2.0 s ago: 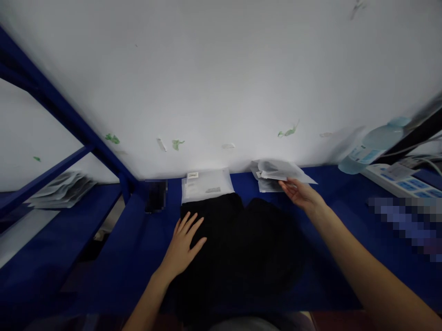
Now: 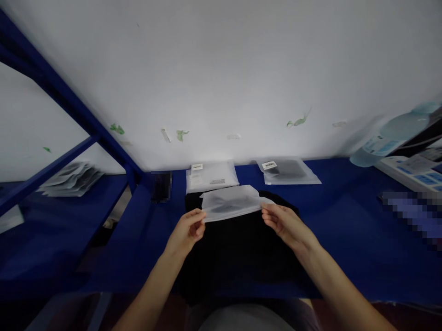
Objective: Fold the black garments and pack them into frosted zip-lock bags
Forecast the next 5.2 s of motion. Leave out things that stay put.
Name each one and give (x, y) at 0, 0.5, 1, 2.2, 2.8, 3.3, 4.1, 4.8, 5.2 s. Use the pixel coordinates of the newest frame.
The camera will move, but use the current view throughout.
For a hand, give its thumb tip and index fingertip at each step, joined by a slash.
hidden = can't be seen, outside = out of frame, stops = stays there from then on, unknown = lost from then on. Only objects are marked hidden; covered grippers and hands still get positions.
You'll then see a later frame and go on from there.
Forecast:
frosted zip-lock bag: (233, 202) (236, 200) (233, 203) (217, 175) stops
black garment: hidden hidden (235, 205) (229, 214) (213, 233) (232, 232) (239, 230) (240, 251) (244, 241)
left hand: (209, 213)/(203, 219) (211, 212)/(208, 218) (222, 214)/(221, 224) (190, 209)/(196, 218) (198, 223)/(207, 226) (193, 231)/(195, 224) (181, 220)/(179, 210) (191, 305)/(206, 284) (206, 252)/(223, 246)
right hand: (259, 204)/(262, 208) (267, 216)/(264, 212) (245, 210)/(240, 204) (237, 227)/(238, 233) (214, 240)/(210, 230) (278, 220)/(279, 214) (295, 206)/(295, 196) (291, 266)/(283, 266) (293, 239)/(283, 233)

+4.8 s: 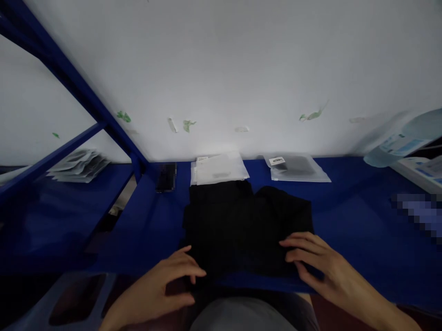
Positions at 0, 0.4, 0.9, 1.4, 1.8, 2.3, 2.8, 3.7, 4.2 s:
frosted zip-lock bag with barcode label: (297, 168) (297, 168) (297, 168) (297, 168) (297, 168) (297, 168) (297, 168) (306, 162) (250, 201)
black garment: (243, 244) (250, 236) (253, 222) (255, 221) (254, 221) (252, 230) (253, 252) stops
left hand: (193, 291)/(208, 273) (209, 242)/(226, 237) (217, 208)/(227, 198) (229, 204)/(242, 196) (227, 205)/(232, 189) (212, 228)/(211, 205) (196, 191)/(199, 183) (193, 189)/(199, 186) (226, 215)/(223, 232)
right hand: (295, 261)/(287, 260) (299, 235)/(288, 229) (287, 215)/(275, 201) (288, 205)/(279, 193) (281, 203)/(276, 191) (293, 214)/(288, 199) (296, 214)/(291, 200) (307, 160)/(303, 167) (258, 211)/(253, 219)

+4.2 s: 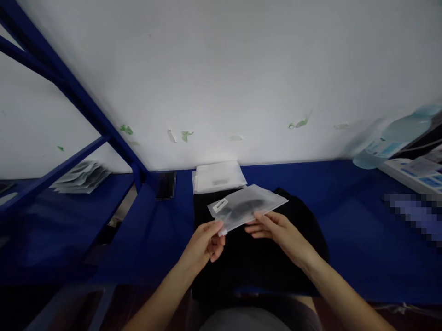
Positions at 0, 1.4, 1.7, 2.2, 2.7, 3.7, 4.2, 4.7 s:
frosted zip-lock bag with barcode label: (246, 205) (240, 204) (240, 206) (238, 212) (221, 169) (219, 178) stops
black garment: (247, 207) (241, 211) (240, 213) (239, 216) (236, 211) (222, 225) (231, 226) (223, 227)
left hand: (224, 219)/(222, 236) (210, 218)/(207, 228) (213, 219)/(210, 231) (214, 208)/(229, 219) (198, 159)/(202, 162) (217, 223)/(216, 220) (204, 220)/(205, 214) (204, 221)/(205, 215)
right hand: (254, 214)/(250, 222) (276, 212)/(272, 201) (254, 219)/(248, 207) (246, 215)/(245, 217) (250, 220)/(245, 211) (227, 232)/(220, 216) (262, 215)/(264, 202) (248, 216)/(243, 212)

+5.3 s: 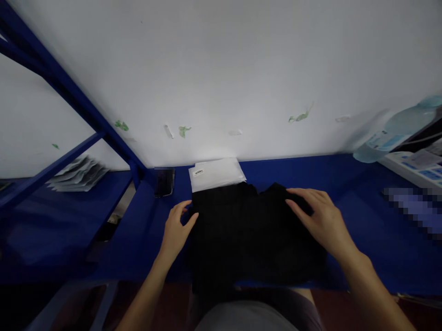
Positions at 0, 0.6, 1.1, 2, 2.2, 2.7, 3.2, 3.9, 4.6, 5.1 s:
black garment: (242, 225) (245, 237) (252, 243) (251, 233) (251, 229) (252, 223) (252, 223) (246, 224) stops
left hand: (196, 213)/(191, 201) (196, 239)/(201, 239) (224, 277)/(237, 252) (216, 236)/(228, 224) (217, 214)/(225, 202) (213, 192)/(221, 190) (234, 194)/(236, 181) (195, 201)/(200, 190) (193, 200)/(195, 190) (199, 192)/(200, 186)
right hand: (291, 200)/(288, 190) (295, 217)/(289, 211) (298, 243)/(284, 228) (299, 227)/(283, 218) (295, 215)/(282, 205) (293, 192)/(285, 180) (294, 197)/(279, 188) (293, 197)/(280, 190) (289, 194)/(283, 187) (294, 185)/(290, 183)

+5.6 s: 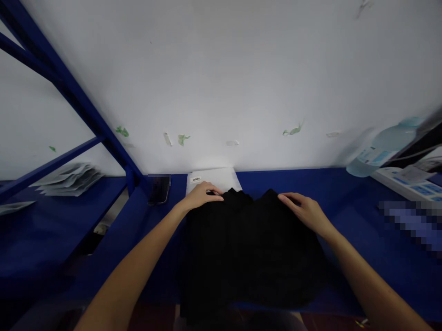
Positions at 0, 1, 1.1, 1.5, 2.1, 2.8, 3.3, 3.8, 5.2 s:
black garment: (247, 234) (253, 240) (253, 244) (253, 249) (248, 254) (249, 259) (249, 265) (243, 243) (258, 234)
left hand: (223, 198)/(223, 196) (228, 221)/(239, 224) (227, 229)/(239, 236) (232, 244)/(239, 244) (207, 261)/(217, 239) (193, 304)/(207, 292) (180, 265)/(183, 260) (190, 223)/(187, 224) (198, 225)/(195, 225)
right hand: (279, 197)/(277, 197) (289, 210)/(284, 205) (292, 220)/(284, 215) (294, 232)/(287, 234) (296, 244)/(284, 232) (316, 272)/(306, 255) (316, 249)/(313, 244) (288, 213)/(295, 217) (328, 215)/(331, 216)

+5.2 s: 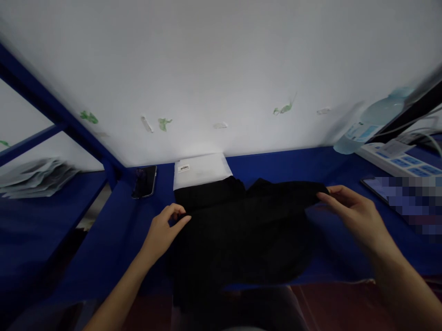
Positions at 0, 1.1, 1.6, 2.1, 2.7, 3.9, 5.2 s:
frosted zip-lock bag with barcode label: (202, 171) (202, 171) (202, 171) (202, 171) (202, 171) (202, 171) (198, 188)
black garment: (249, 218) (221, 224) (225, 227) (230, 228) (244, 219) (229, 224) (225, 226)
left hand: (187, 215)/(184, 216) (192, 216)/(193, 212) (191, 216)/(194, 211) (191, 216)/(193, 212) (206, 214)/(209, 212) (177, 181)/(180, 181) (203, 205)/(203, 210)
right hand: (317, 193)/(320, 194) (254, 216)/(245, 206) (257, 216)/(253, 207) (259, 214)/(270, 213) (267, 204)/(278, 199) (255, 233)/(255, 230) (236, 232)/(241, 231)

